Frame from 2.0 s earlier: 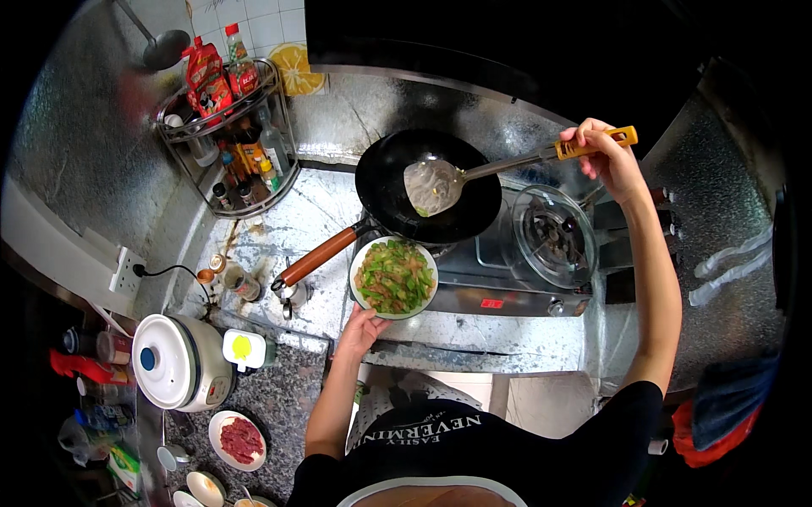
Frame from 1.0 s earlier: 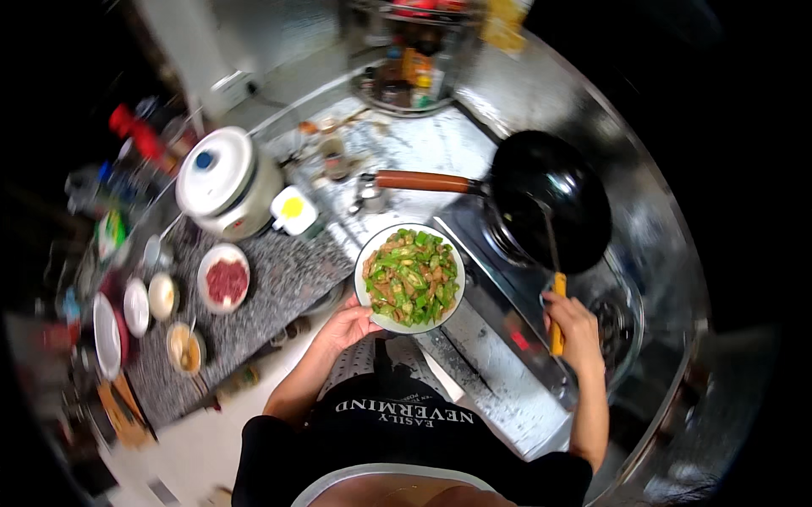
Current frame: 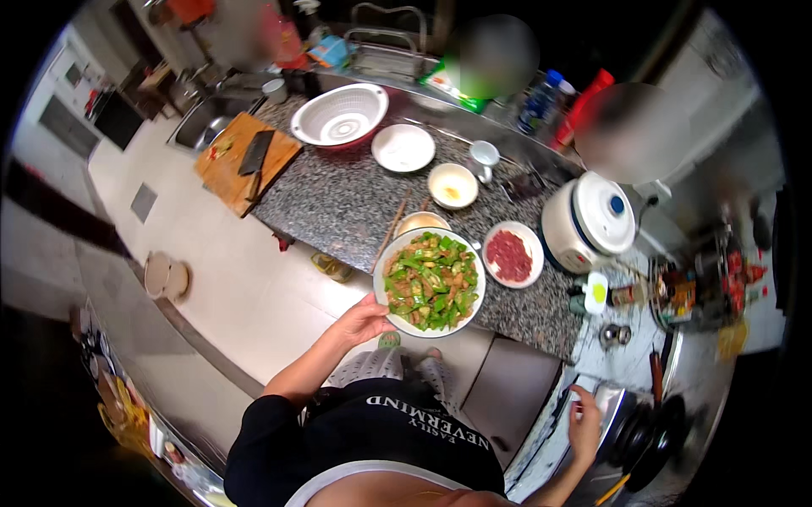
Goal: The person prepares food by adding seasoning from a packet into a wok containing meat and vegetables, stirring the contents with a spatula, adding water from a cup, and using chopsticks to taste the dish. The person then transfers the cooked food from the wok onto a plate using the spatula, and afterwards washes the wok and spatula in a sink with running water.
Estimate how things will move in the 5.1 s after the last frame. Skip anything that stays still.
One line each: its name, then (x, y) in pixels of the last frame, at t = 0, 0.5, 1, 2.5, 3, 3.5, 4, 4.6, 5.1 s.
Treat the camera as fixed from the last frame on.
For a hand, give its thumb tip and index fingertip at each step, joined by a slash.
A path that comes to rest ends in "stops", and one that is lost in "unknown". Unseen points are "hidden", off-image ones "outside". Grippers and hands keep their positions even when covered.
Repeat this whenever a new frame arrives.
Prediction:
white plate of stir-fried green peppers and meat: (429, 281) (298, 280) (298, 249) (331, 189) stops
black wok with wooden handle: (657, 441) (657, 441) (657, 441) (657, 441) (657, 441) (649, 449) (662, 438) (517, 351) (195, 274)
metal spatula with yellow handle: (631, 472) (631, 472) (631, 472) (631, 472) (631, 472) (630, 476) (643, 487) (541, 404) (186, 321)
left hand: (388, 309)/(400, 283) (298, 329)/(300, 305) (290, 287)/(295, 269) (404, 356)/(399, 362) (568, 420)/(570, 419) (639, 388)/(634, 384) (612, 429)/(612, 424) (400, 476)/(395, 469) (210, 397)/(208, 395)
right hand: (576, 406)/(576, 390) (373, 305)/(363, 297) (339, 280)/(338, 273) (406, 397)/(403, 392) (494, 486)/(498, 477) (590, 506)/(595, 490) outside (528, 482)/(545, 463) (247, 360)/(245, 338)

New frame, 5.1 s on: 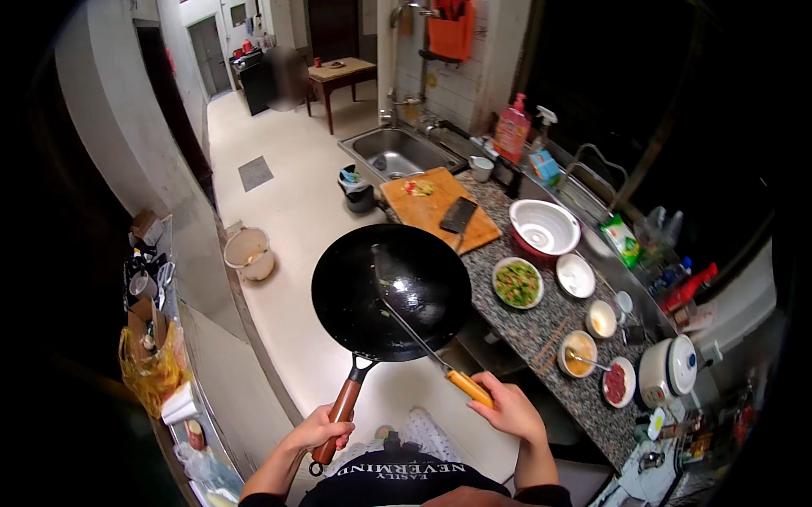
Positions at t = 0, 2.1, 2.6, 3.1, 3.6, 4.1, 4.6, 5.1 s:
black wok with wooden handle: (391, 293) (388, 148) (388, 154) (388, 154) (382, 168) stops
metal spatula with yellow handle: (425, 345) (394, 118) (375, 115) (385, 99) (385, 99) (396, 109) (374, 103) (365, 102)
left hand: (354, 428)/(349, 425) (341, 144)/(339, 145) (347, 150)/(346, 153) (348, 148)/(345, 151) (336, 155)/(333, 160) (353, 151)/(355, 151) (370, 170)/(369, 172) (357, 158)/(357, 159)
right hand: (470, 406)/(476, 385) (395, 155)/(402, 154) (368, 152)/(376, 151) (379, 132)/(382, 130) (415, 198)/(433, 192) (433, 192)/(436, 191) (410, 186)/(413, 188) (420, 184)/(422, 178)

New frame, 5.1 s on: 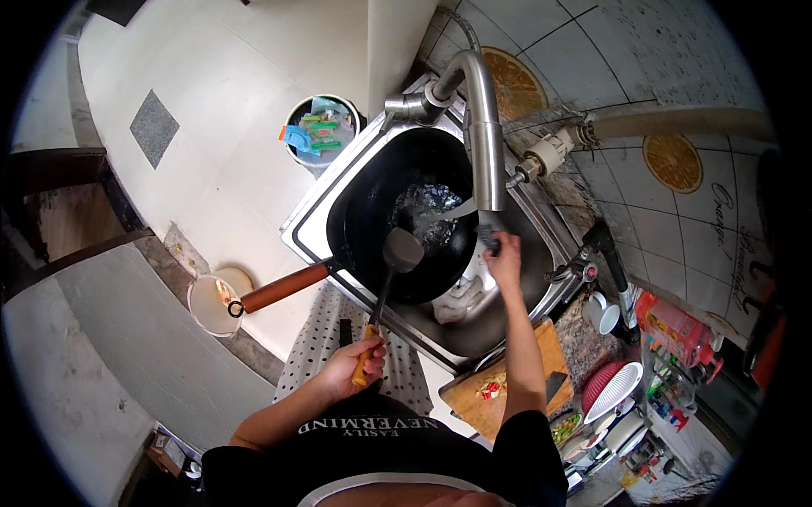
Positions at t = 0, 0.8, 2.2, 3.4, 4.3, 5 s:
metal spatula with yellow handle: (382, 304) (331, 250) (355, 290) (369, 292) (310, 243) (314, 259)
steel wool scrubber: (488, 236) (421, 231) (396, 239) (396, 247) (454, 238) (406, 179)
left hand: (376, 337)/(378, 345) (379, 313)/(375, 320) (327, 352)/(317, 349) (321, 341)/(314, 335) (262, 316)/(255, 307) (269, 332)/(259, 330)
right hand: (483, 254)/(488, 238) (427, 240)/(427, 232) (412, 248)/(408, 237) (408, 254)/(405, 246) (421, 233)/(436, 217) (411, 214)/(405, 194)

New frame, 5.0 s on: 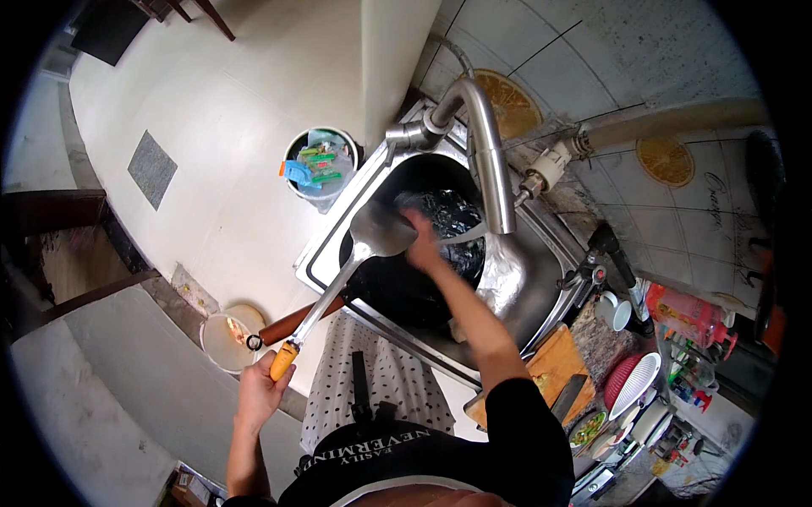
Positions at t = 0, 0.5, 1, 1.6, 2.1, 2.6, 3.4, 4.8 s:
metal spatula with yellow handle: (330, 294) (333, 297) (326, 298) (304, 280) (310, 275) (312, 277) (328, 287) (345, 292)
steel wool scrubber: (407, 204) (372, 271) (427, 287) (383, 272) (371, 243) (394, 258) (424, 277) (467, 280)
left hand: (292, 368)/(282, 368) (297, 369)/(288, 369) (295, 369)/(287, 369) (279, 362)/(272, 364) (279, 358)/(273, 359) (286, 361)/(278, 362) (294, 368)/(288, 364) (306, 371)/(300, 371)
right hand: (416, 238)/(408, 218) (379, 277)/(376, 267) (436, 293)/(428, 286) (390, 280)/(384, 262) (376, 254)/(375, 230) (401, 246)/(391, 229) (423, 287)/(426, 268) (471, 285)/(464, 275)

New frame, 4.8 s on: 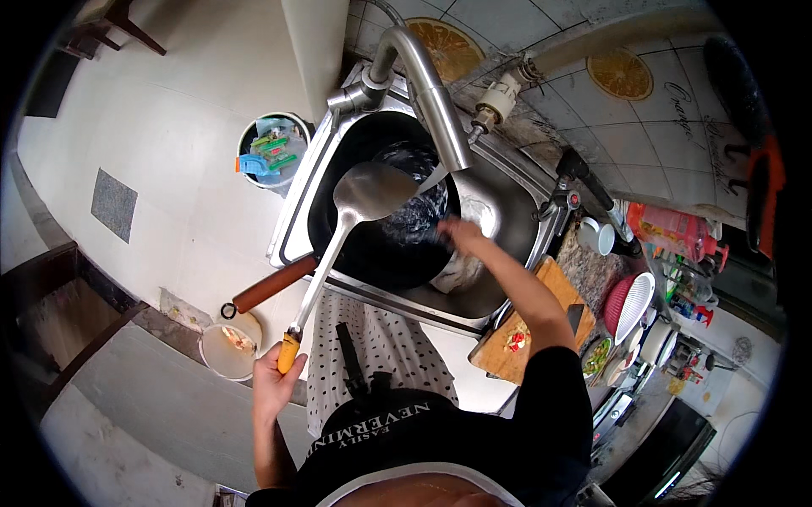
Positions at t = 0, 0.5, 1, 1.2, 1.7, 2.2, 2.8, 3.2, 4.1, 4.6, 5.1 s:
black wok with wooden handle: (384, 213) (384, 213) (384, 213) (384, 213) (384, 213) (384, 213) (384, 213) (384, 213) (384, 213) (413, 218) (459, 247)
metal spatula with yellow handle: (322, 270) (305, 272) (314, 278) (313, 276) (311, 280) (322, 282) (374, 256) (410, 251) (402, 249) (473, 270) (504, 322)
steel wool scrubber: (443, 232) (373, 160) (380, 154) (410, 210) (408, 212) (435, 232) (485, 204) (468, 218) stops
steel faucet lever handle: (337, 101) (337, 101) (337, 101) (337, 101) (337, 101) (337, 101) (337, 101) (337, 101) (339, 105) (357, 102) (357, 102)
left hand: (304, 358)/(298, 360) (295, 361)/(287, 365) (302, 362)/(297, 361) (300, 364)/(295, 365) (298, 364)/(292, 367) (305, 362)/(299, 363) (361, 297)/(362, 309) (399, 295)/(410, 308) (357, 127)/(357, 145) (297, 243)/(302, 277) (406, 263)/(397, 267)
right hand: (447, 236)/(439, 228) (376, 196)/(374, 177) (372, 193)/(383, 168) (393, 228)/(405, 201) (397, 223)/(411, 201) (445, 239)/(429, 228) (476, 225)/(467, 212) (456, 244)/(461, 232) (389, 284)/(392, 276) (460, 329)/(483, 319) (464, 363)/(488, 356)

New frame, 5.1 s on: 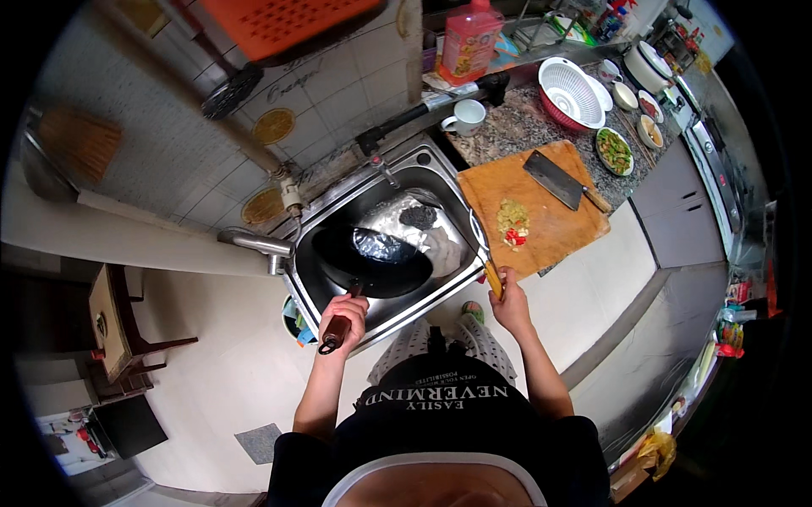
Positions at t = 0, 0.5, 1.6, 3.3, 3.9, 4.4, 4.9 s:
black wok with wooden handle: (373, 257) (428, 251) (572, 270) (730, 131) (724, 126) stops
metal spatula with yellow handle: (480, 243) (461, 238) (558, 269) (734, 156) (729, 151) stops
left hand: (345, 297)/(345, 303) (402, 332)/(405, 336) (514, 427)/(502, 415) (722, 141)/(723, 145) (719, 136)/(720, 140) (712, 133)/(717, 144) (674, 156)/(677, 159)
right hand: (492, 294)/(501, 272) (512, 276)/(511, 253) (591, 322)/(599, 304) (744, 180)/(748, 177) (740, 171)/(742, 167) (735, 158)/(737, 156) (699, 162)/(701, 170)

